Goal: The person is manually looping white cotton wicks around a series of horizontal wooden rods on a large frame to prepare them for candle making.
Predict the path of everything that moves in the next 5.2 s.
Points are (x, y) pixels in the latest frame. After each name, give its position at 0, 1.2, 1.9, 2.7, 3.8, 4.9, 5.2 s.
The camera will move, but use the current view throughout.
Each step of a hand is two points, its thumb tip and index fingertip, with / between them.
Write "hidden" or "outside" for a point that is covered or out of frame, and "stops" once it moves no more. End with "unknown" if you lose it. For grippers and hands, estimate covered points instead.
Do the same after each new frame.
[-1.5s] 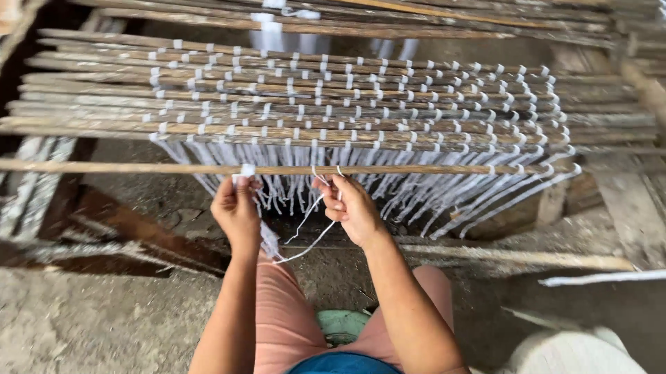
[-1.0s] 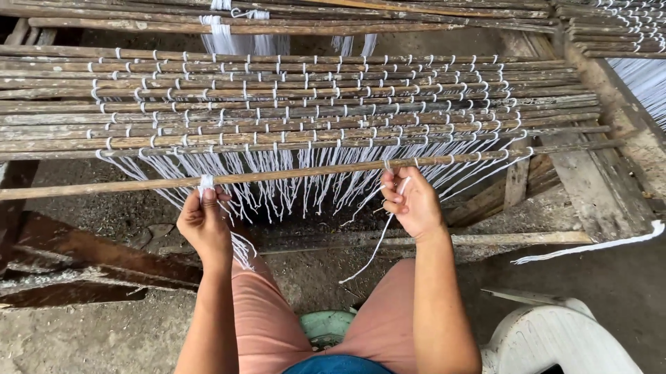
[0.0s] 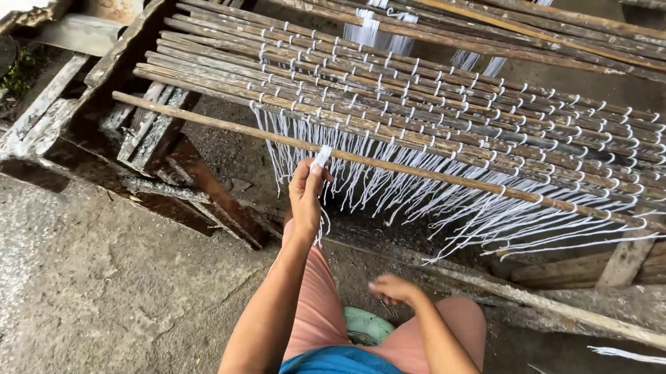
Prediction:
small bunch of white cotton wicks: (317, 189) (317, 181) (312, 188) (308, 189) (310, 192) (302, 193) (303, 193)
pair of white cotton wicks: hidden hidden (338, 188) (380, 213) (412, 217) hidden hidden
left hand: (317, 167)/(327, 170) (322, 171)/(323, 174) (306, 170)/(312, 172) (306, 167)/(310, 168) (310, 165)/(314, 166) (296, 169)/(301, 172) (301, 172)/(305, 176)
right hand: (369, 279)/(375, 287) (327, 167)/(328, 167) (328, 170)/(334, 166) (402, 173)/(389, 175) (376, 235)/(378, 239) (354, 165)/(349, 167) (362, 169)/(354, 173)

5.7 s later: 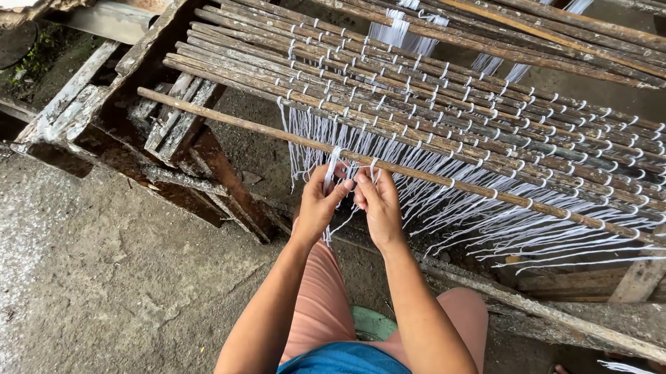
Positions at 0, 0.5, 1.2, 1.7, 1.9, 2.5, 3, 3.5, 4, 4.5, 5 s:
small bunch of white cotton wicks: (329, 187) (327, 182) (317, 181) (316, 181) (316, 182) (313, 173) (307, 179) (308, 173) (307, 175) (286, 165) (297, 175)
pair of white cotton wicks: (359, 194) (364, 194) (372, 204) (376, 209) (372, 212) (383, 196) hidden hidden hidden hidden hidden
pair of white cotton wicks: hidden hidden hidden hidden hidden hidden (309, 173) (319, 177) (321, 179) (302, 184) (308, 190)
left hand: (352, 180)/(346, 172) (348, 178)/(344, 180) (318, 153)/(329, 160) (319, 161)/(327, 164) (317, 161)/(327, 164) (307, 164)/(314, 167) (304, 164)/(308, 167) (307, 169)/(312, 167) (305, 170)/(312, 168) (282, 147)/(288, 142) (299, 165)/(304, 163)
right hand: (360, 181)/(363, 173) (355, 175)/(355, 170) (394, 173)/(374, 177) (423, 169)/(385, 183) (385, 194)/(361, 203) (325, 213)/(326, 206) (307, 164)/(309, 157) (319, 158)/(317, 156) (319, 162)/(318, 161) (339, 160)/(336, 160) (335, 159)/(334, 150)

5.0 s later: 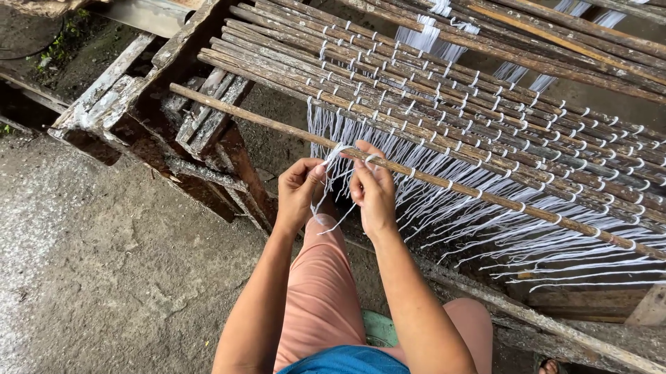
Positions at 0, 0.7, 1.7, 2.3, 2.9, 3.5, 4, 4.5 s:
small bunch of white cotton wicks: (321, 177) (304, 171) (306, 175) (309, 178) (298, 174) (301, 175) (299, 170) (302, 166)
pair of white cotton wicks: (352, 192) (350, 184) (356, 198) (368, 199) (370, 195) (370, 195) hidden hidden
left hand: (324, 166)/(328, 164) (301, 148)/(308, 151) (305, 149)/(312, 154) (307, 150)/(315, 154) (306, 154)/(313, 160) (299, 165)/(302, 165) (298, 160)/(306, 161) (300, 160)/(311, 162)
right hand: (359, 163)/(358, 153) (352, 163)/(344, 146) (362, 173)/(341, 188) (350, 224)/(351, 239) (357, 257)/(373, 244) (361, 246)/(354, 244) (402, 214)/(440, 177) (449, 217)/(502, 192)

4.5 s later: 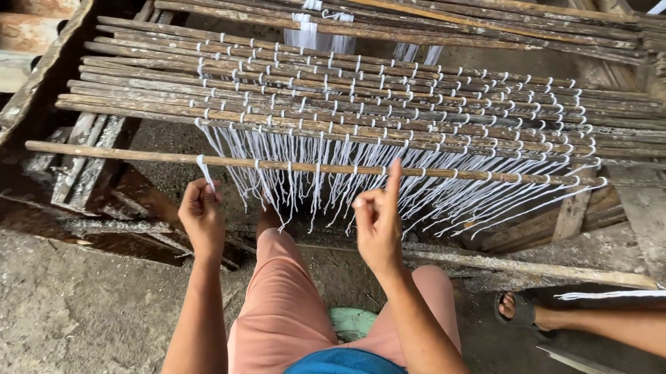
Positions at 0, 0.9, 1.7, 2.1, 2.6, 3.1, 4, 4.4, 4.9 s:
small bunch of white cotton wicks: (211, 189) (208, 188) (221, 189) (211, 192) (185, 185) (203, 191) (216, 195) stops
left hand: (208, 184)/(220, 182) (210, 186)/(218, 189) (214, 191)/(217, 185) (201, 201)/(201, 196) (170, 178)/(172, 177) (192, 183)/(196, 182) (199, 200)/(211, 174) (248, 203)/(244, 193) (240, 265)/(241, 240)
right hand: (363, 198)/(398, 162) (482, 198)/(538, 176) (364, 212)/(353, 208) (205, 189)/(201, 189) (244, 180)/(231, 185) (248, 192)/(234, 196) (256, 278)/(246, 250) (281, 290)/(264, 264) (309, 309)/(295, 292)

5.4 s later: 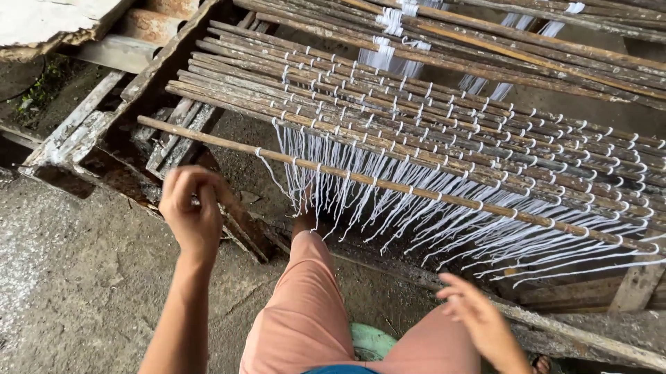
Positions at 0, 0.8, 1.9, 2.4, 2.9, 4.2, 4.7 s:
smooth light-brown wooden rod: (395, 186) (395, 186) (395, 186) (404, 187) (405, 186) (414, 170) (406, 168)
left hand: (204, 181)/(219, 181) (261, 174)/(297, 157) (241, 181)/(255, 138) (231, 145)/(230, 133) (231, 142)/(230, 134) (236, 165)/(248, 148) (329, 296)/(322, 272)
right hand: (454, 300)/(444, 277) (553, 313)/(541, 297) (569, 312)/(560, 298) (632, 325)/(632, 309) unknown

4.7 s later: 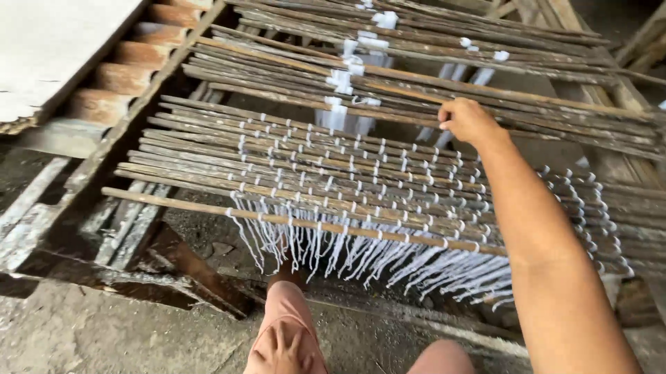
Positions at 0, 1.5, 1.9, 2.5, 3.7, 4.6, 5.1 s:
wax-speckled dark wooden rod: (432, 96) hidden hidden (406, 267) (376, 255) (413, 260) (416, 260)
thick bunch of white cotton wicks: (352, 83) hidden hidden (382, 300) (360, 329) (357, 316) (364, 317)
left hand: (312, 355)/(303, 328) (217, 242)/(200, 219) (264, 236)/(259, 233) (315, 331)/(335, 244) (380, 268)/(382, 282) (354, 260)/(366, 263) (367, 261)/(376, 265)

